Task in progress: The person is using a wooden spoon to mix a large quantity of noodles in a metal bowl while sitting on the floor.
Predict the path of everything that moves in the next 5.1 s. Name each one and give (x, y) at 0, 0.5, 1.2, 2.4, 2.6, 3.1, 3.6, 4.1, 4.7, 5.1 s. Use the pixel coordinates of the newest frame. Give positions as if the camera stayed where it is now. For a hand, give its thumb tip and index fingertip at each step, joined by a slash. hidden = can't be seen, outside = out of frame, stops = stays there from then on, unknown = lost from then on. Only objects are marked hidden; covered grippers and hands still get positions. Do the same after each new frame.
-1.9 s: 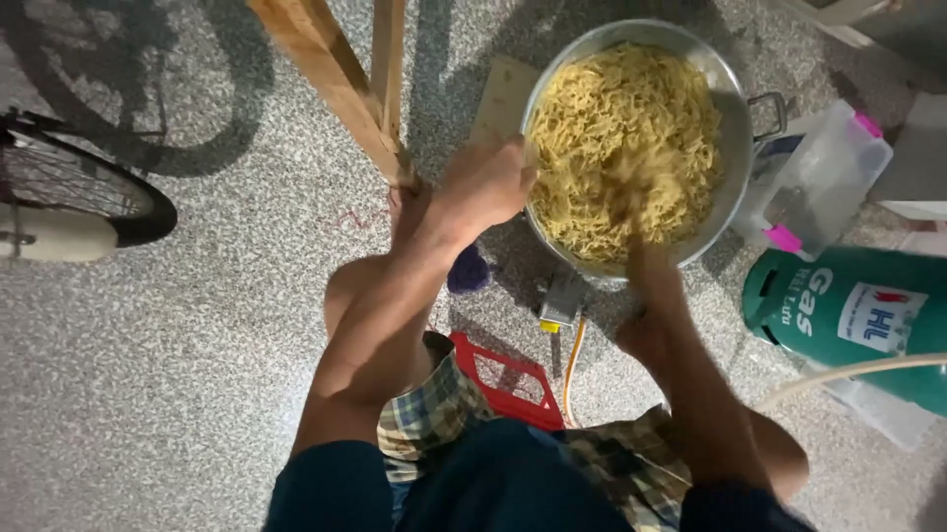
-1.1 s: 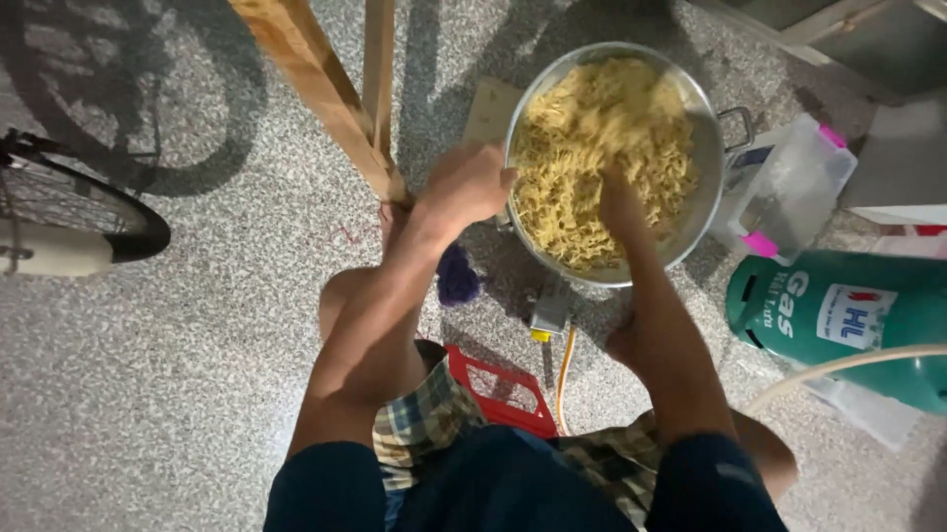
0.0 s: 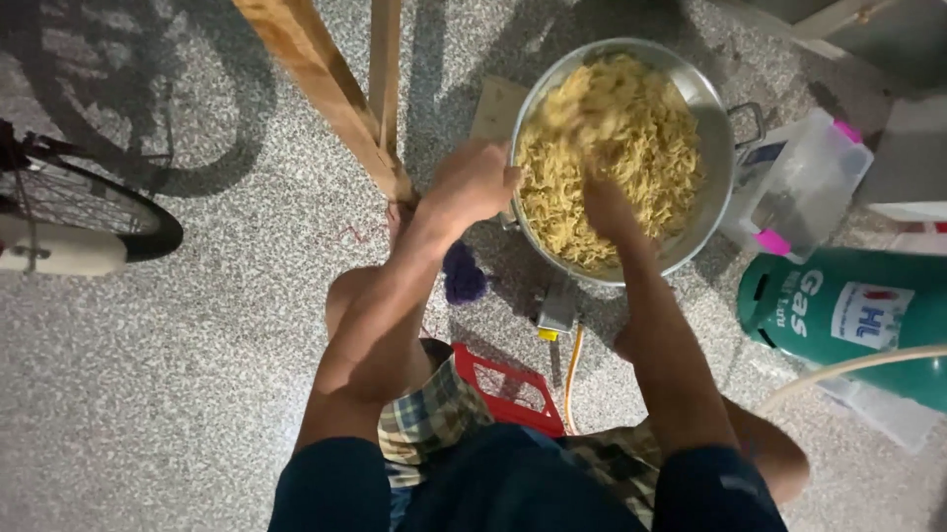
wooden spoon: (586, 155) (648, 153) (596, 218) (669, 223) (612, 260) (592, 258) (579, 227) (607, 190) (600, 217) (642, 156)
left hand: (518, 181)/(502, 188) (526, 181)/(507, 178) (535, 180)/(522, 175) (514, 187)/(501, 187) (509, 189)/(496, 187) (525, 190)/(511, 182) (524, 187)/(511, 181) (520, 192)/(505, 185) (522, 184)/(513, 185) (529, 183)/(515, 171)
right hand: (595, 196)/(586, 187) (636, 188)/(639, 155) (591, 257)/(598, 228) (682, 254)/(669, 210) (622, 299)/(619, 275) (608, 287)/(601, 241) (584, 266)/(583, 236) (595, 225)/(597, 218) (601, 254)/(597, 226) (633, 197)/(632, 178)

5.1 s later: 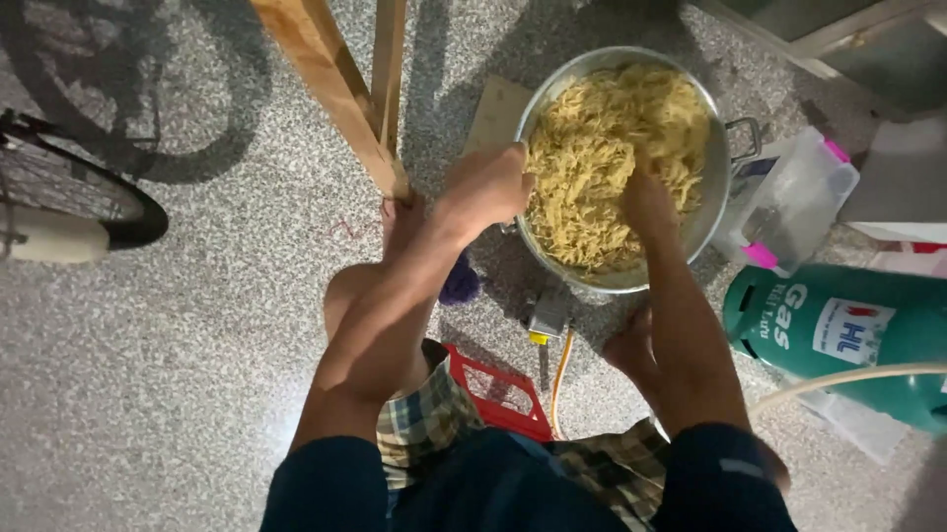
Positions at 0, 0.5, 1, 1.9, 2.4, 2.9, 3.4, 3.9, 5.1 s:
wooden spoon: (642, 157) (627, 260) (664, 273) (623, 153) (631, 165) (630, 168) (611, 198) (567, 207) (622, 195)
left hand: (534, 181)/(520, 168) (526, 180)/(508, 164) (530, 193)/(515, 183) (528, 187)/(516, 186) (532, 186)/(517, 177) (530, 190)/(514, 179) (528, 197)/(517, 183) (569, 232)/(546, 218) (602, 240)/(597, 221)
right hand: (632, 198)/(631, 179) (632, 284)/(639, 262) (676, 297)/(676, 282) (619, 201)/(610, 167) (624, 207)/(628, 157) (622, 219)/(625, 208) (594, 238)/(589, 212) (602, 254)/(589, 249) (806, 356)/(800, 324)

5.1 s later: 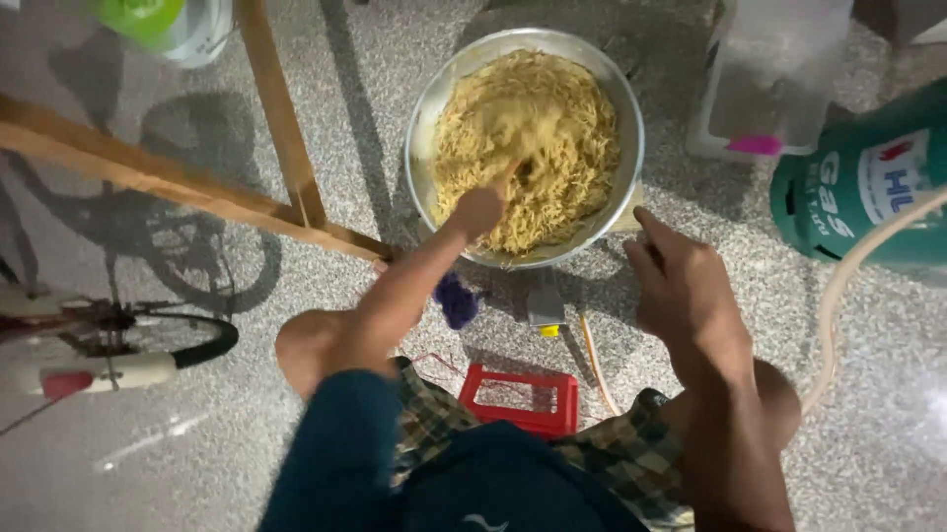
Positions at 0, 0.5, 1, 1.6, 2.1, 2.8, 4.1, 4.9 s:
wooden spoon: (507, 173) (500, 214) (526, 230) (487, 211) (486, 214) (486, 172) (544, 124) (488, 204)
left hand: (507, 220)/(504, 205) (464, 259)/(502, 202) (509, 259)/(516, 249) (469, 236)/(472, 214) (442, 259)/(483, 218) (477, 215)/(473, 210) (550, 170)/(551, 175) (481, 207)/(489, 184)
right hand: (630, 251)/(634, 220) (665, 243)/(658, 284) (653, 242)/(659, 208) (657, 247)/(634, 234) (649, 258)/(628, 280) (613, 257)/(619, 222) (604, 262)/(616, 217) (608, 272)/(614, 233)

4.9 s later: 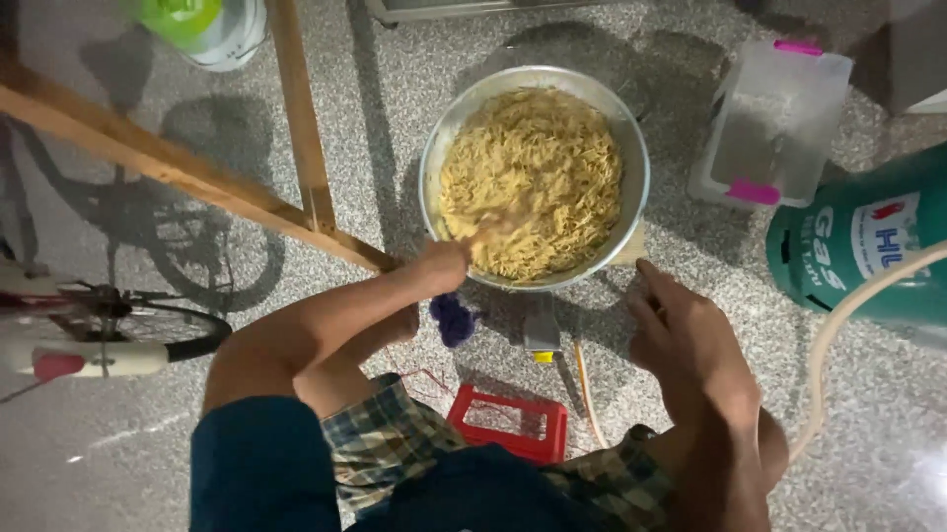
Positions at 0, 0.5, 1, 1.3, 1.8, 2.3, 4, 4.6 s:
wooden spoon: (496, 226) (521, 216) (479, 179) (502, 187) (517, 236) (487, 245) (559, 240) (463, 225)
left hand: (488, 229)/(498, 208) (506, 251)/(509, 227) (441, 199)/(481, 158) (494, 206)/(482, 248) (484, 260)/(487, 255) (479, 274)/(486, 255) (462, 229)/(463, 230) (381, 183)/(389, 190)
right hand: (622, 306)/(628, 269) (615, 302)/(621, 267) (632, 290)/(624, 288) (616, 295)/(605, 287) (603, 296)/(609, 260) (621, 296)/(630, 259) (597, 299)/(597, 301) (471, 240)/(435, 196)

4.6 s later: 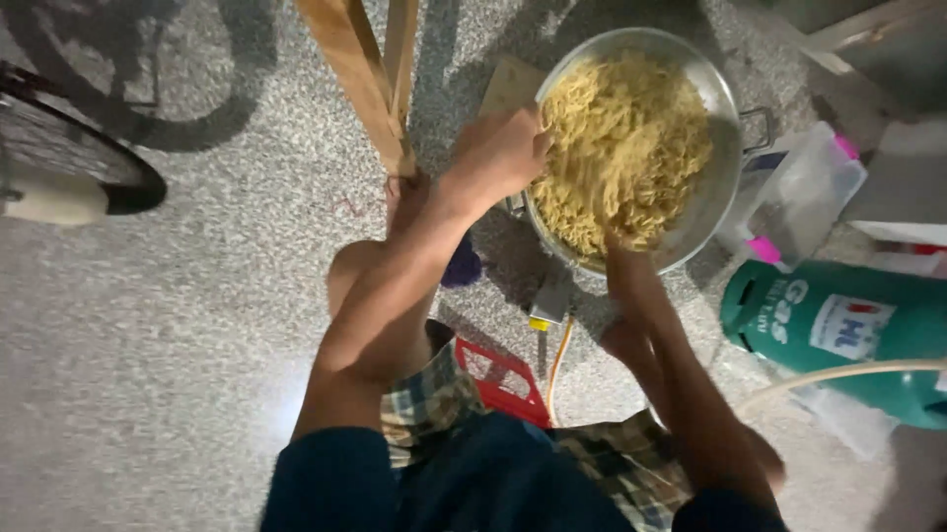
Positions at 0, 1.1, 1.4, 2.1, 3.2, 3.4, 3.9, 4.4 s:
wooden spoon: (605, 222) (574, 211) (614, 155) (621, 164) (618, 175) (623, 230) (635, 242) (656, 227)
left hand: (547, 136)/(541, 145) (539, 144)/(536, 147) (540, 141)/(530, 145) (556, 161)/(538, 154) (548, 155)/(534, 146) (549, 159)/(530, 155) (548, 167)/(531, 157) (561, 176)/(545, 186)
right hand: (595, 236)/(598, 181) (581, 240)/(578, 199) (615, 196)/(612, 157) (620, 206)/(616, 186) (616, 206)/(614, 191) (629, 290)/(618, 241) (647, 291)/(646, 260) (670, 272)/(659, 222)

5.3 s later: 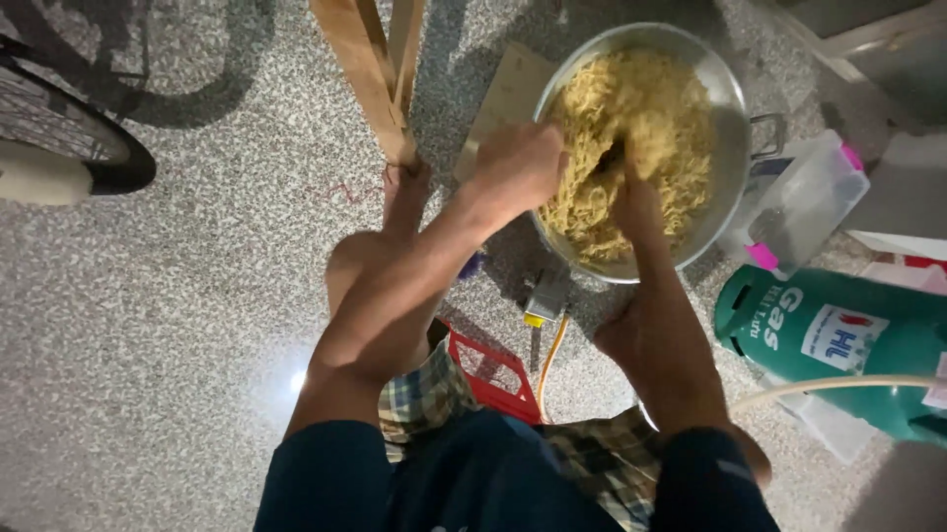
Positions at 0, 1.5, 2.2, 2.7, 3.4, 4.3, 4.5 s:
wooden spoon: (627, 160) (621, 246) (668, 194) (623, 260) (618, 232) (594, 209) (612, 236)
left hand: (568, 164)/(554, 157) (563, 186)/(548, 174) (572, 166)/(553, 172) (559, 178)/(544, 163) (549, 176)/(536, 167) (559, 168)/(546, 171) (548, 185)/(532, 170)
right hand: (615, 200)/(621, 158) (630, 285)/(619, 237) (667, 255)/(664, 214) (639, 327)/(607, 302) (640, 268)/(621, 231) (592, 236)/(590, 212) (600, 306)/(601, 248)

